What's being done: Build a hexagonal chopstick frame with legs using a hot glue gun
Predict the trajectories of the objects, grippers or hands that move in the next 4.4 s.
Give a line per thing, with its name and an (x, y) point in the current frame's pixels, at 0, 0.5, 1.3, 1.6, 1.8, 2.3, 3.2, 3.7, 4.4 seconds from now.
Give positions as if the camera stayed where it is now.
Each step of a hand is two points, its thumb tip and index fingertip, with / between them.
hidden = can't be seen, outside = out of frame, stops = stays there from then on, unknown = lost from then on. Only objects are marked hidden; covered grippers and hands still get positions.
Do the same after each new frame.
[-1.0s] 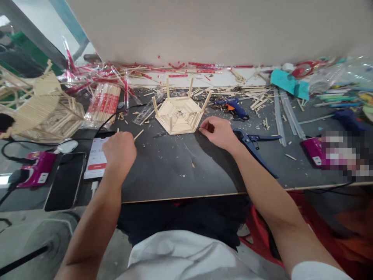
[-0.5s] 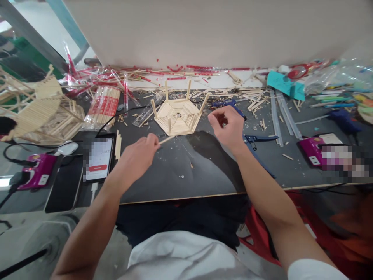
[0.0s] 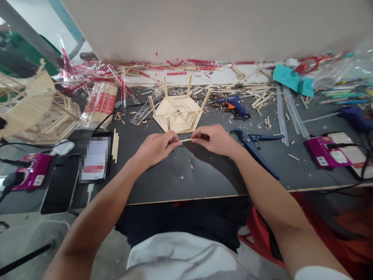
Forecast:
short wooden chopstick piece: (185, 141) (185, 138) (181, 133) stops
left hand: (179, 142)/(175, 142) (161, 134)/(163, 130) (169, 135)/(165, 128) (171, 134)/(168, 130) (170, 133)/(168, 129) (170, 131)/(168, 130) (169, 131)/(167, 131) (169, 132)/(167, 130) (164, 133)/(165, 127)
right hand: (191, 141)/(192, 142) (194, 137)/(195, 140) (189, 133)/(194, 135) (188, 130)/(194, 133) (188, 132)/(196, 132) (186, 131)/(198, 130) (188, 130)/(196, 126) (188, 129)/(196, 127) (194, 136)/(198, 136)

